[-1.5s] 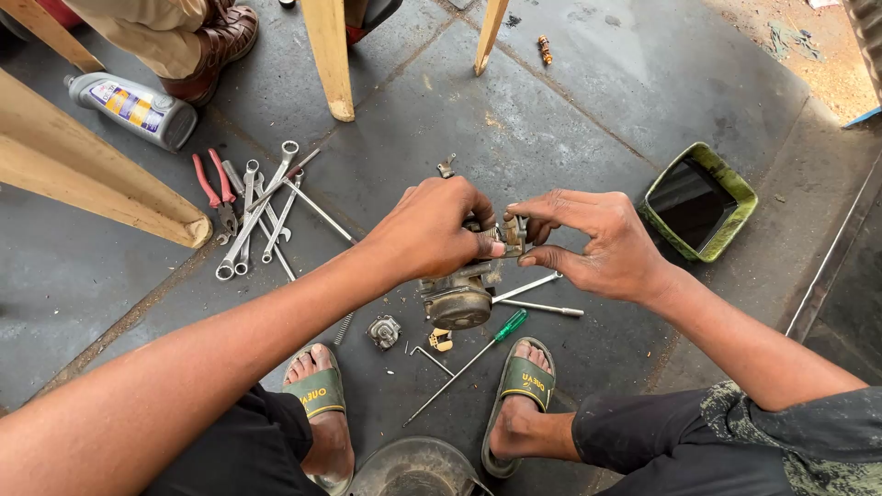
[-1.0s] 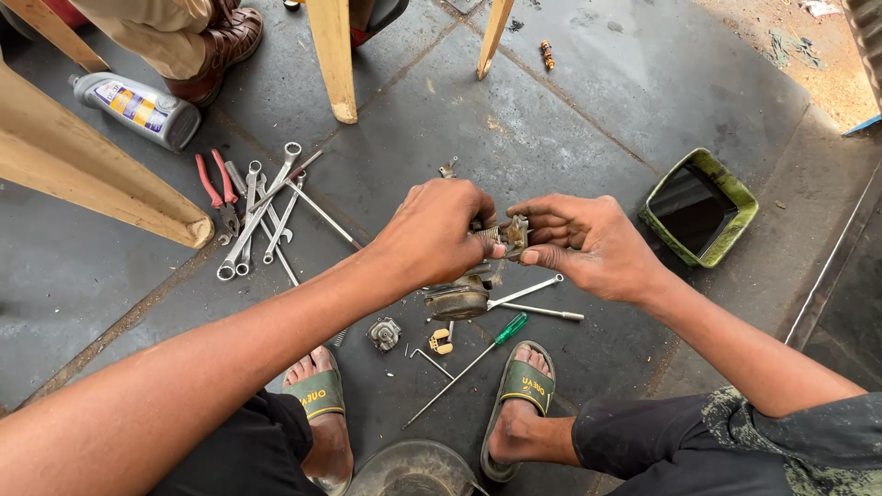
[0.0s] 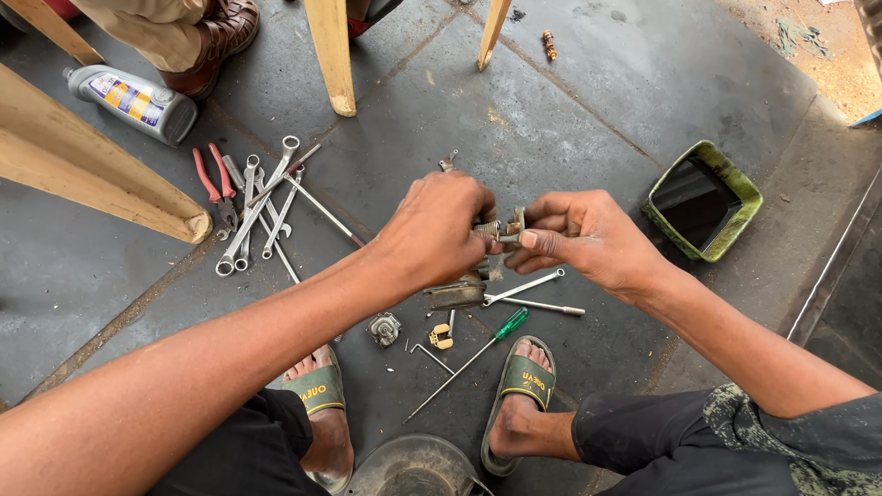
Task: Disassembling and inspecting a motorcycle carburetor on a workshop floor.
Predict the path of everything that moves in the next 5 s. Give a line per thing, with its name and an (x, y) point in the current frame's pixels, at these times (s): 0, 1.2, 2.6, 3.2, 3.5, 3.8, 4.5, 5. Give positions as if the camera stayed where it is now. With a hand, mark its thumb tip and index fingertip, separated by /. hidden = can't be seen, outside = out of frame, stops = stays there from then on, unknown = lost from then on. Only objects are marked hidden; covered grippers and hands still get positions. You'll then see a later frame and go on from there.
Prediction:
metal motorcycle carburetor: (463, 271) (470, 270) (471, 271) (472, 270) (468, 266) (469, 265) (474, 259) (479, 258)
left hand: (497, 242)/(481, 228) (505, 245)/(489, 228) (504, 248)/(498, 223) (508, 251)/(501, 222) (508, 252)/(502, 219) (506, 249)/(499, 214) (504, 242)/(500, 204) (502, 245)/(514, 210)
right hand: (526, 236)/(515, 229) (532, 245)/(520, 213) (540, 241)/(521, 238) (533, 266)/(525, 208) (535, 253)/(523, 205) (539, 236)/(522, 209) (541, 231)/(528, 192) (535, 254)/(533, 199)

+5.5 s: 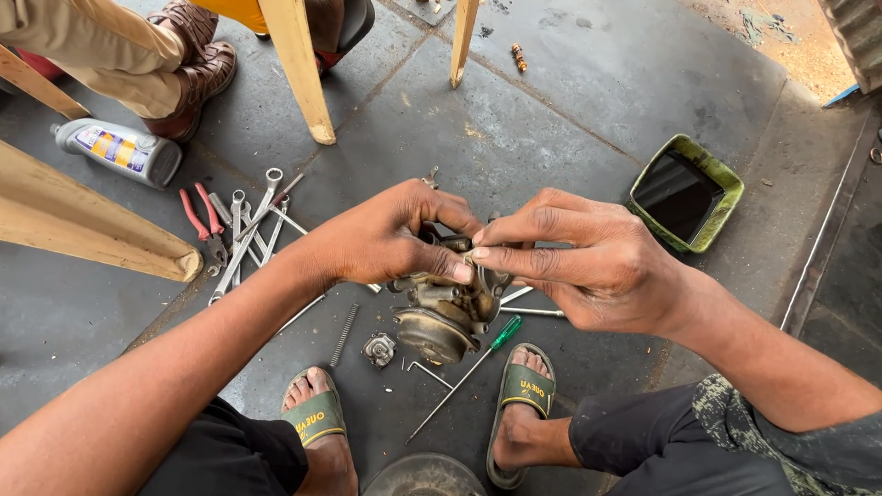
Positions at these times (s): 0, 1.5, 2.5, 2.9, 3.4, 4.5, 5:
left hand: (471, 283)/(492, 256) (481, 258)/(467, 235) (480, 254)/(461, 234) (480, 254)/(463, 233) (479, 254)/(464, 240) stops
right hand: (531, 263)/(479, 263) (506, 275)/(489, 235) (512, 261)/(502, 216) (518, 251)/(501, 209) (516, 219)/(507, 237) (504, 225)/(497, 226) (494, 226)/(493, 227)

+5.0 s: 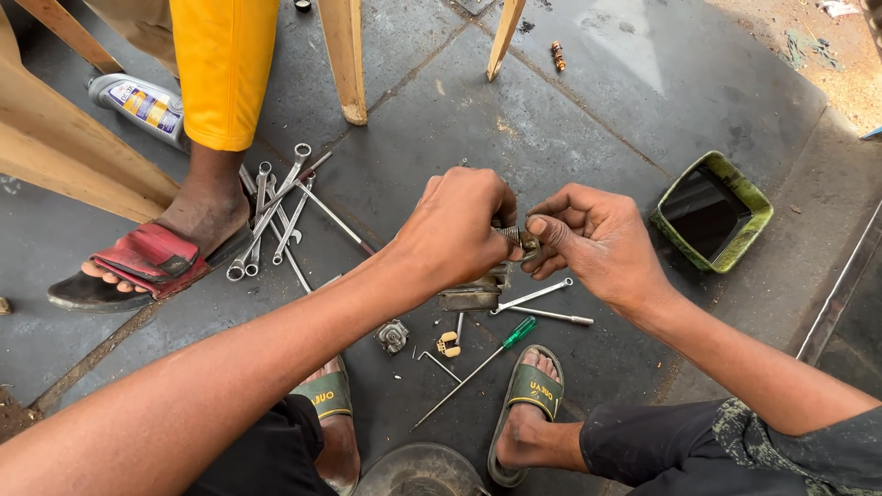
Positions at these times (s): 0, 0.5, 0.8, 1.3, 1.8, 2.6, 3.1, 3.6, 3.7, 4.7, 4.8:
metal motorcycle carburetor: (482, 280) (469, 279) (469, 283) (463, 285) (467, 287) (467, 291) (472, 290) (478, 282) (478, 281) (485, 275) (485, 275)
left hand: (512, 244)/(503, 228) (505, 255)/(496, 229) (500, 263)/(499, 238) (496, 268)/(494, 243) (498, 261)/(497, 243) (501, 265)/(500, 251) (488, 262)/(503, 249) (483, 283)/(505, 239) (483, 282)/(505, 239) (491, 265)/(505, 192) (493, 267)/(506, 195)
right hand: (535, 223)/(531, 224) (541, 264)/(512, 214) (542, 263)/(515, 220) (534, 279)/(523, 232) (532, 276)/(520, 232) (524, 284)/(513, 226) (533, 271)/(523, 228) (526, 281)/(518, 232) (535, 278)/(520, 228) (537, 280)/(533, 190) (541, 279)/(530, 210)

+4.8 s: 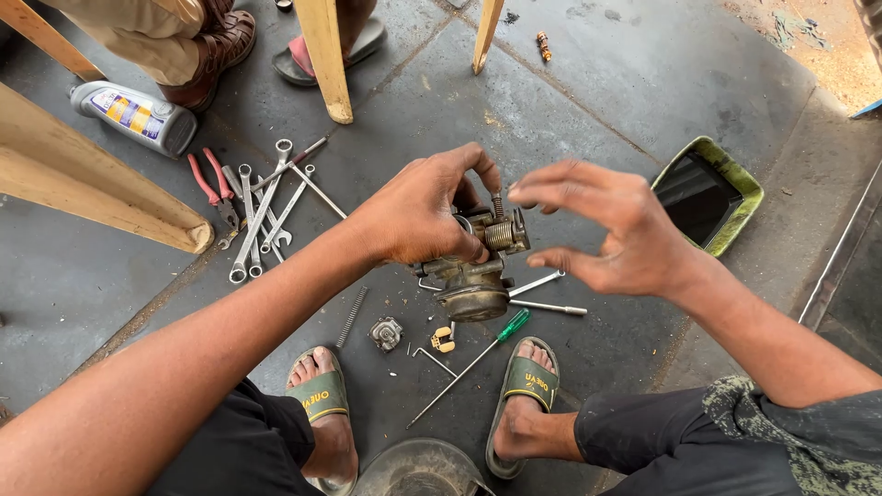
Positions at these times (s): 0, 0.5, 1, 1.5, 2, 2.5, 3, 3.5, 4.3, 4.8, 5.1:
metal motorcycle carburetor: (473, 269) (475, 268) (476, 265) (474, 284) (474, 283) (476, 264) (490, 252) (489, 268) (482, 255) (491, 249) (491, 252)
left hand: (480, 260)/(491, 187) (482, 260)/(494, 193) (482, 255)/(493, 203) (500, 263)/(496, 239) (502, 265)/(496, 239) (494, 230)/(483, 210) (509, 211)/(502, 180) (494, 193)/(492, 213) (484, 178)/(494, 187) (479, 182)/(498, 181) (481, 179)/(490, 204)
right hand: (528, 270)/(513, 200) (517, 268)/(521, 207) (529, 260)/(515, 210) (525, 274)/(510, 208) (523, 276)/(509, 216) (527, 268)/(533, 241) (521, 224)/(522, 206) (508, 234)/(509, 220) (489, 302)/(501, 201) (498, 271)/(498, 186) (495, 271)/(500, 204)

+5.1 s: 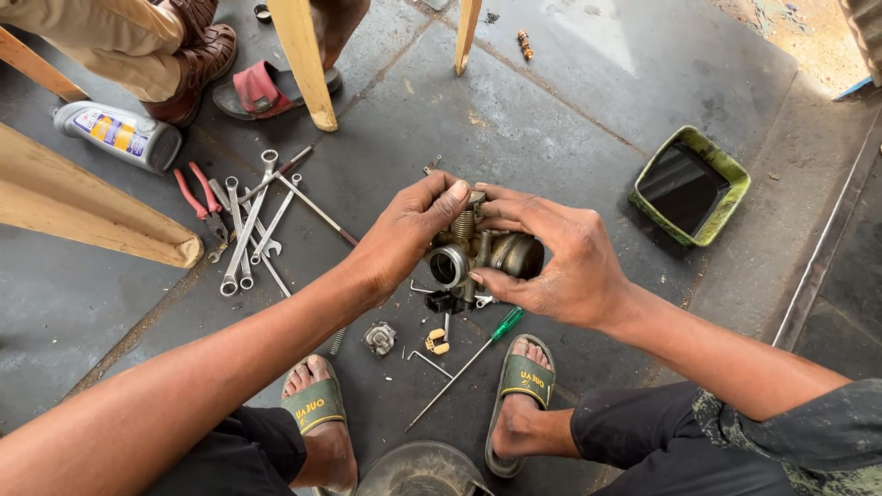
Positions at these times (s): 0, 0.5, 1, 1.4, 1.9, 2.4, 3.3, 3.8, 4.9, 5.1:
metal motorcycle carburetor: (475, 256) (477, 254) (481, 269) (485, 276) (485, 292) (485, 303) (462, 284) (476, 207) (455, 223) (452, 219)
left hand: (462, 183)/(473, 207) (459, 179)/(468, 206) (472, 192)/(479, 216) (481, 198)/(484, 227) (476, 210)/(487, 241) (482, 211)/(500, 253) (480, 199)/(476, 190) (417, 132)/(422, 146) (434, 122)/(454, 156) (427, 116)/(453, 161)
right hand: (480, 275)/(481, 209) (477, 271)/(485, 208) (497, 229)/(493, 213) (506, 238)/(510, 229) (497, 249)/(502, 236) (496, 253)/(491, 237) (491, 361)/(473, 174) (481, 282)/(550, 105) (528, 217)/(529, 173) (529, 220)/(532, 167)

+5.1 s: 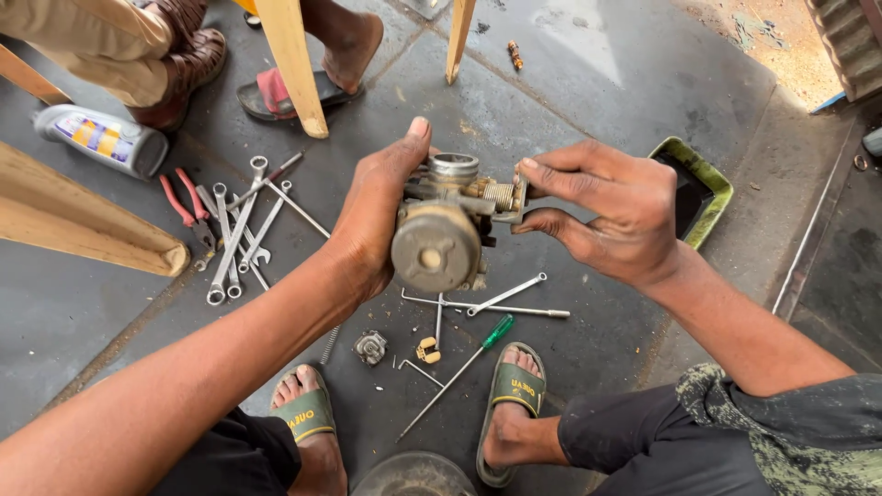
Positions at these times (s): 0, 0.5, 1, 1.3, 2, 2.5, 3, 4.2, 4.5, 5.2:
metal motorcycle carburetor: (444, 223) (449, 200) (447, 200) (450, 204) (457, 206) (452, 212) (452, 219) (450, 219) (445, 217) (454, 221)
left hand: (417, 121)/(444, 165) (415, 132)/(453, 169) (413, 130)/(451, 170) (418, 136)/(439, 170) (423, 142)/(430, 165) (418, 151)/(426, 169) (418, 161)/(425, 176) (417, 159)/(426, 174) (434, 134)/(439, 164) (465, 185)/(445, 153)
right hand: (519, 223)/(521, 171) (518, 190)/(521, 151) (520, 198)/(520, 146) (513, 207)/(528, 153) (528, 170)/(525, 180) (520, 183)/(528, 179) (525, 185)/(509, 192) (526, 175)/(544, 216) (519, 193)/(539, 214) (543, 198)/(557, 207)

